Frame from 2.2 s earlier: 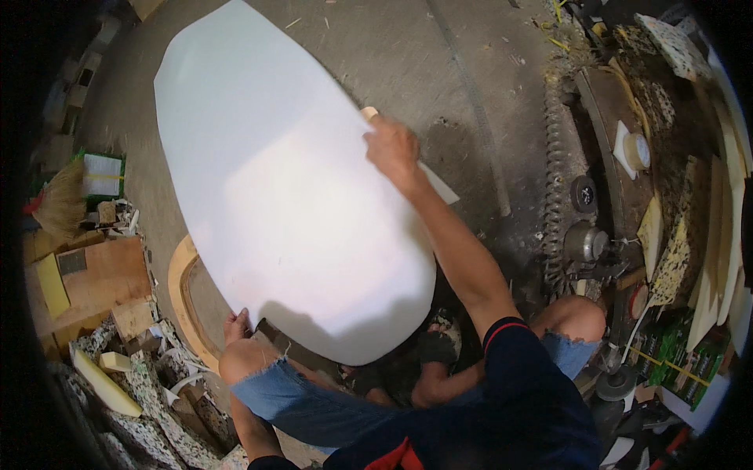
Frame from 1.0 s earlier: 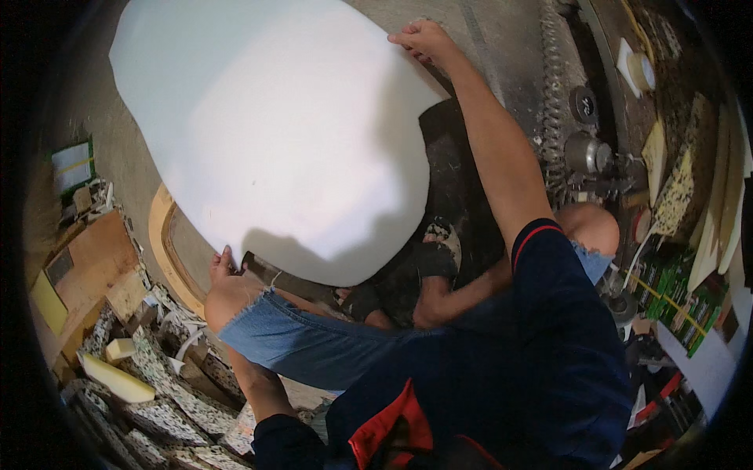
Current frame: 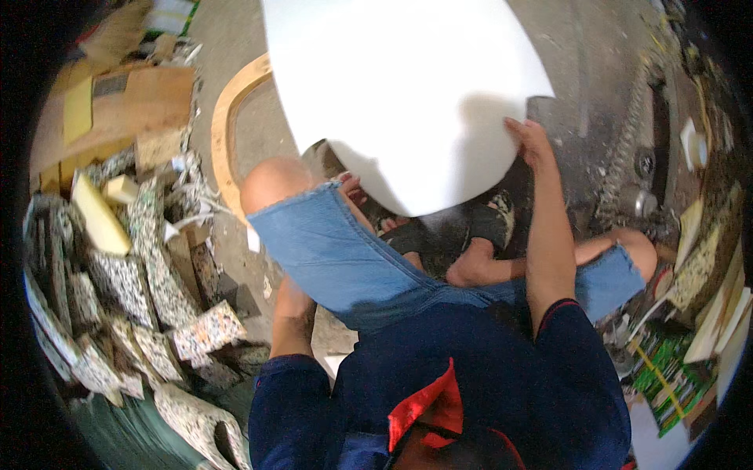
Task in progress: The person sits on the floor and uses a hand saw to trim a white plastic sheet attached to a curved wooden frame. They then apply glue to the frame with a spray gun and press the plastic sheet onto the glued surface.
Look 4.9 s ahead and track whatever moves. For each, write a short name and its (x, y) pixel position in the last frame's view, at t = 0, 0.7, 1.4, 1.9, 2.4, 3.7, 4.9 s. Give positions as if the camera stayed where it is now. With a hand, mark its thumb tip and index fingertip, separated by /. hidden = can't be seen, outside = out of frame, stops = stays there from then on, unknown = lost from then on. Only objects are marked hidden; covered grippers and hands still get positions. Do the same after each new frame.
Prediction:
white foam sheet: (400, 76) (401, 48) (412, 47) (448, 29) (472, 30) (452, 48) (445, 39)
left hand: (342, 173)/(351, 174) (275, 80)/(277, 88) outside outside outside outside outside
right hand: (506, 120)/(504, 120) (517, 93)/(521, 98) (519, 99)/(524, 104) (502, 105)/(510, 108) (505, 106)/(510, 104) (506, 105)/(507, 116) (504, 99)/(509, 110)

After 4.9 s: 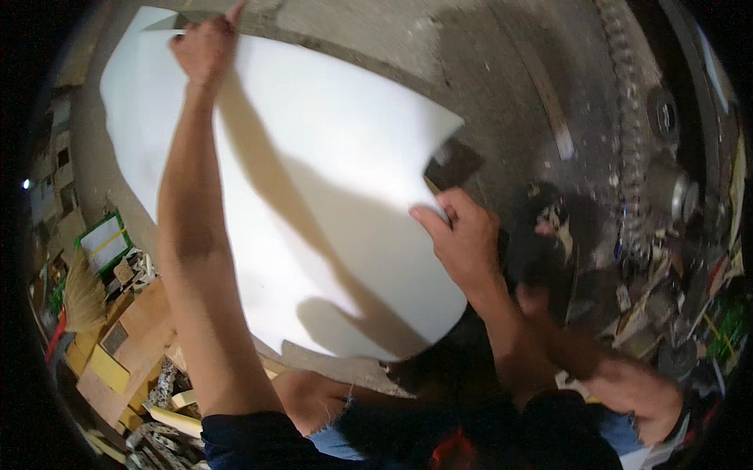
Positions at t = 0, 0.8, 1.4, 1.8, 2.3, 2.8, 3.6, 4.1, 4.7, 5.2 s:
white foam sheet: (288, 182) (275, 172) (297, 163) (319, 214) (303, 194) (263, 194) (267, 216) (277, 211) (287, 237) (286, 236)
left hand: (241, 11)/(220, 29) (244, 4)/(225, 36) (264, 3)/(248, 35) (163, 111)/(151, 101) (239, 314)/(250, 304) (217, 284)/(228, 283) (195, 328)/(194, 315) (228, 290)/(227, 285) (253, 318)/(262, 320) (261, 313)/(267, 314)
right hand: (418, 209)/(435, 213) (425, 218)/(441, 221) (337, 221)/(343, 143) (319, 143)/(321, 78) (376, 212)/(359, 166) (326, 300)/(294, 273) (322, 303)/(287, 282) (319, 312)/(289, 289) (288, 314)/(262, 292) (291, 317)/(264, 297)

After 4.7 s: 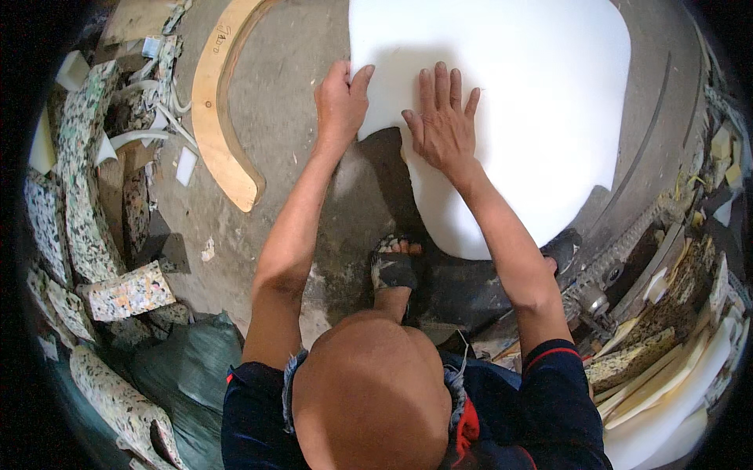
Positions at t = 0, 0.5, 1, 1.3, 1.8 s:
left hand: (369, 68)/(359, 79) (356, 74)/(347, 81) (342, 80)/(347, 83) (326, 69)/(315, 63) (439, 112)/(421, 65)
right hand: (405, 113)/(425, 73) (400, 117)/(414, 77) (347, 79)/(371, 41) (352, 84)/(380, 46) (515, 167)/(551, 154)

